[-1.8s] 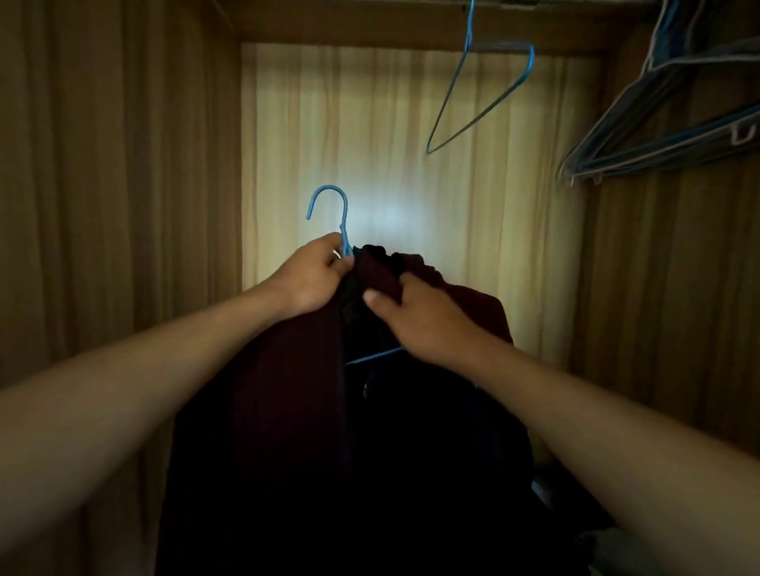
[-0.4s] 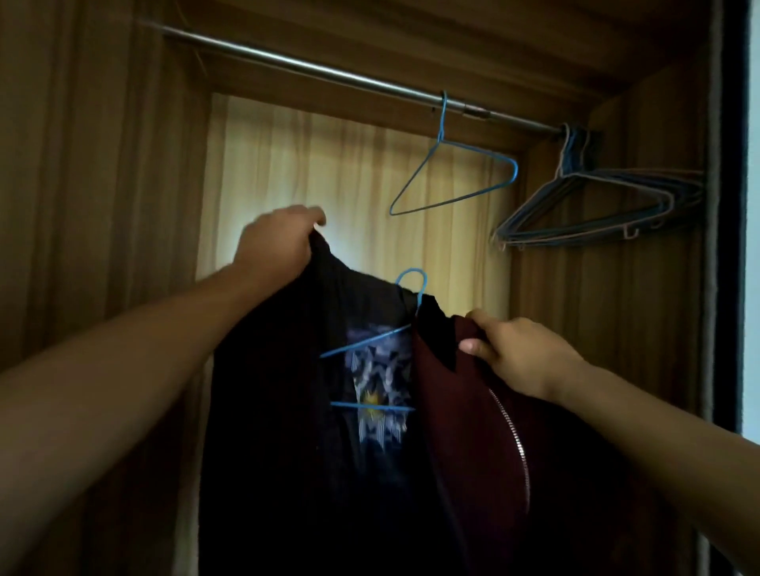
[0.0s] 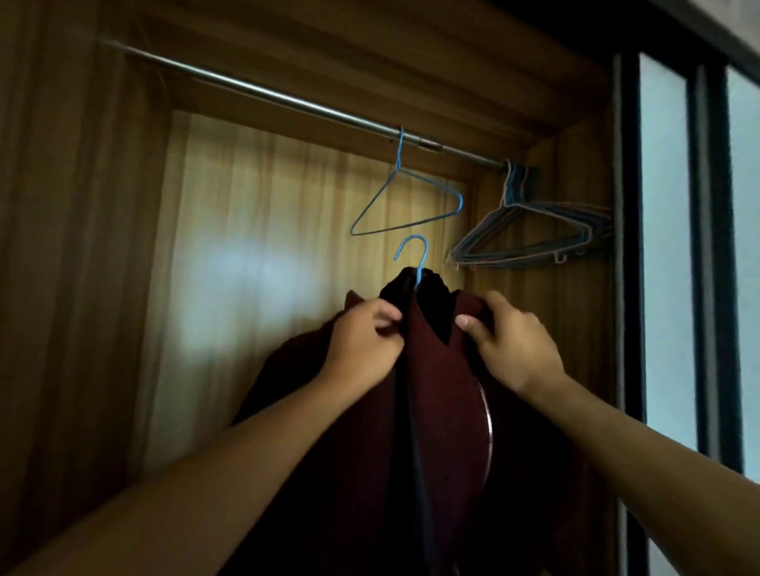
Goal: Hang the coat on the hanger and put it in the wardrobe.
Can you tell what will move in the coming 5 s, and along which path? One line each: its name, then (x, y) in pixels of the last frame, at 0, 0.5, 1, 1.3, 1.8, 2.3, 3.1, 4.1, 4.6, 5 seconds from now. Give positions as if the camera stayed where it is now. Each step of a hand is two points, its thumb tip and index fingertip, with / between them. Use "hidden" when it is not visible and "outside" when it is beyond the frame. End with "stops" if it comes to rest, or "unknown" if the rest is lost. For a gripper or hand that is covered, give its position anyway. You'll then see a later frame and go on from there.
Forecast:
maroon coat: (404, 445) (454, 428) (498, 361) (483, 311) (481, 267) (478, 283) (454, 312) (466, 314) (461, 316) (454, 321)
blue wire hanger: (419, 279) (461, 295) (487, 235) (478, 194) (471, 145) (461, 172) (456, 184) stops
left hand: (394, 340)/(405, 323) (417, 348)/(392, 312) (447, 281)/(432, 271) (446, 244)/(433, 236) (438, 196)/(428, 187) (434, 219)/(423, 209) (436, 254)/(393, 230) (441, 235)/(431, 209) (443, 270)/(431, 227) (446, 286)/(414, 243)
right hand: (457, 314)/(472, 299) (509, 326)/(522, 316) (521, 257)/(518, 237) (514, 211)/(507, 193) (504, 158)/(500, 141) (494, 189)/(500, 167) (482, 274)/(488, 258) (485, 224)/(502, 201) (470, 256)/(481, 219) (461, 289)/(491, 242)

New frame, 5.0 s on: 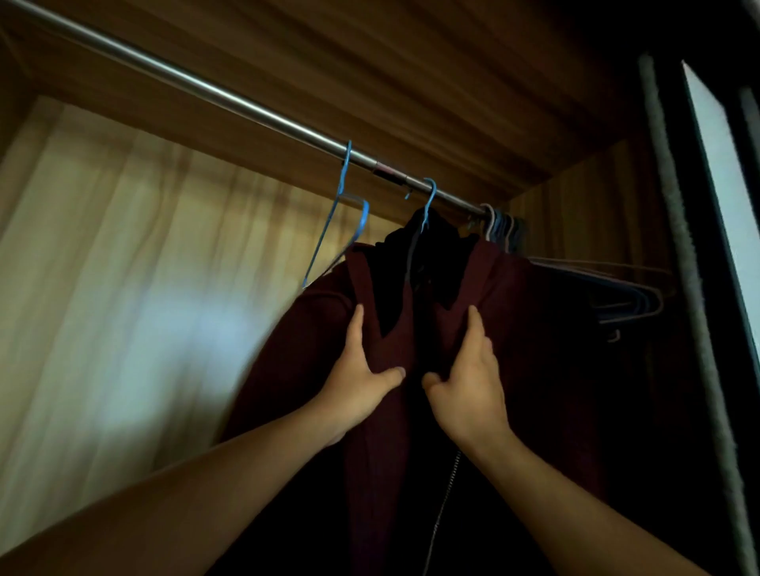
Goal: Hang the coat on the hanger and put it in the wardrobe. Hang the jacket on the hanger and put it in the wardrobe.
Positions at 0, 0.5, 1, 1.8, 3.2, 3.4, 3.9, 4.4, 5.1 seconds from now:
maroon coat: (416, 428) (415, 439) (419, 474) (407, 530) hidden hidden hidden hidden hidden
left hand: (405, 368)/(361, 299) (386, 433)/(373, 400) (397, 551)/(399, 530) outside unknown
right hand: (427, 375)/(473, 304) (420, 467)/(419, 432) outside/(419, 533) outside unknown

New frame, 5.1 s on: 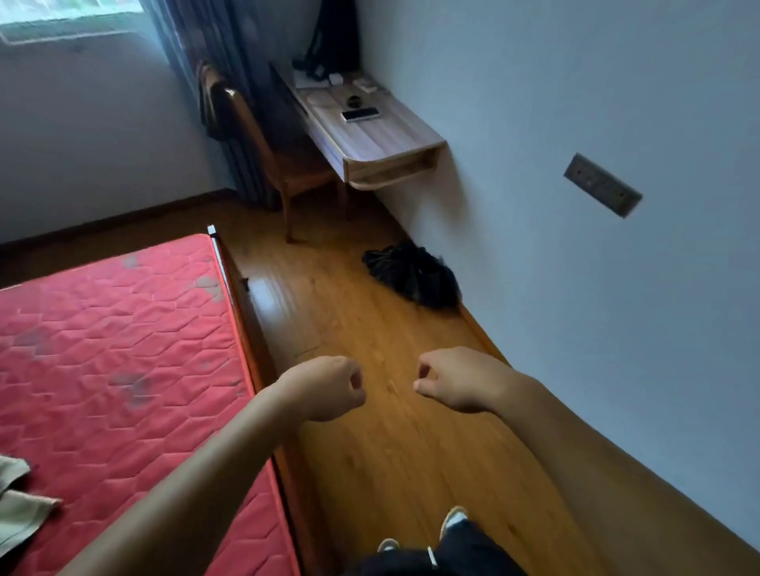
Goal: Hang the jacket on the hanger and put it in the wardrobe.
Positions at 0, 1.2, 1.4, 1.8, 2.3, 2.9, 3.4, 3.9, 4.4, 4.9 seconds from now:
left hand: (366, 393)/(359, 393) (187, 131)/(186, 141) (164, 116)/(164, 127) (136, 91)/(138, 97) (69, 83)/(72, 88) outside outside outside outside outside
right hand: (411, 382)/(417, 380) (213, 119)/(219, 125) (188, 107)/(195, 113) (155, 82)/(161, 86) (89, 72)/(97, 76) outside outside outside outside outside

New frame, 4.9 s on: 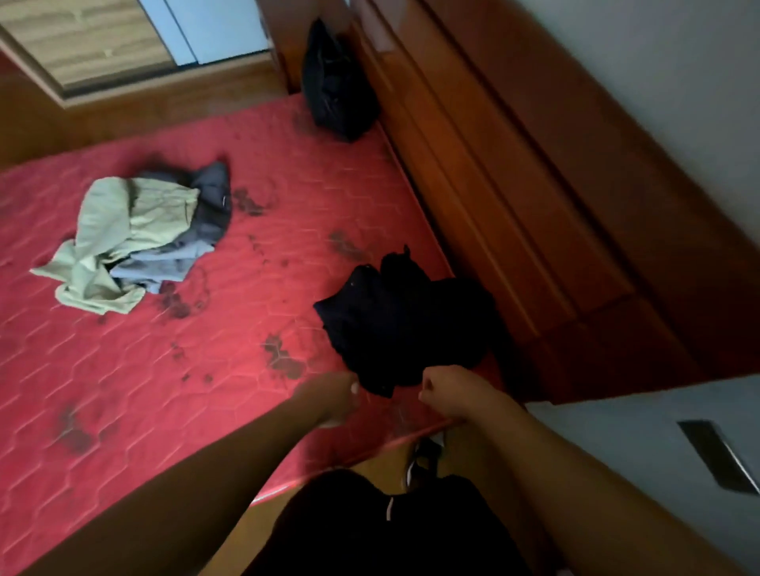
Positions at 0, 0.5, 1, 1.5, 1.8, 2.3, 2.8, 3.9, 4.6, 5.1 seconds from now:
navy jacket: (401, 323) (401, 323) (387, 318) (379, 339) (344, 345) (216, 418) outside hidden outside outside
left hand: (353, 396)/(351, 396) (385, 360)/(380, 343) (396, 385)/(388, 364) (397, 351)/(359, 325) (305, 331)/(293, 313) (107, 402)/(103, 360) outside unknown
right hand: (420, 393)/(429, 395) (422, 339)/(430, 317) (420, 350)/(434, 315) (371, 298)/(381, 304) (314, 265)/(342, 272) (242, 350)/(234, 346) outside unknown

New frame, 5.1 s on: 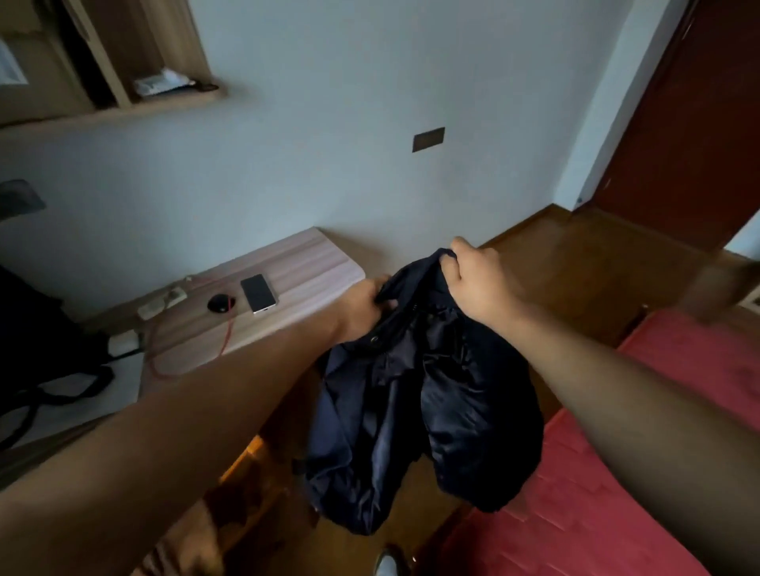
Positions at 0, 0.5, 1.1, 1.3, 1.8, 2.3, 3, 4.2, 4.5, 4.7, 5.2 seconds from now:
navy jacket: (418, 386) (471, 281) (503, 208) (526, 205) (607, 177) (673, 158) outside outside outside outside outside
left hand: (390, 301)/(396, 294) (464, 224)/(482, 220) (506, 177)/(517, 176) (532, 170)/(544, 169) (611, 145)/(614, 148) (670, 139)/(677, 141) outside outside outside outside outside
right hand: (445, 252)/(460, 265) (523, 191)/(526, 203) (544, 153)/(546, 162) (573, 149)/(576, 156) (654, 128)/(653, 140) (711, 116)/(716, 120) outside outside outside outside outside

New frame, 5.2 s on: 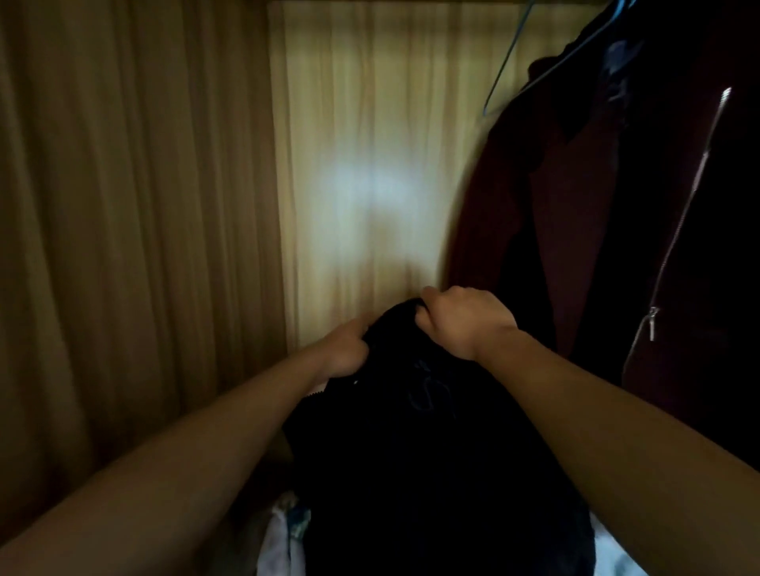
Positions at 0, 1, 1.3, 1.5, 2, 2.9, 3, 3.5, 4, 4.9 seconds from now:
navy jacket: (433, 457) outside outside outside (399, 497) (436, 459) (436, 471) (458, 511) (420, 533) (428, 455)
left hand: (382, 348)/(393, 334) (351, 493)/(359, 462) (393, 527)/(396, 475) (354, 508)/(362, 486) (322, 349)/(323, 351) (422, 300)/(417, 300) (428, 312)/(423, 310) (393, 534)/(354, 486) (314, 486)/(316, 457) (285, 387)/(301, 359)
right hand: (415, 304)/(426, 304) (455, 529)/(447, 508) (453, 553)/(470, 508) (457, 573)/(463, 527) (436, 355)/(450, 357) (375, 383)/(356, 373) (370, 398)/(366, 396) (402, 395)/(391, 379) (465, 425)/(417, 416) (488, 337)/(465, 319)

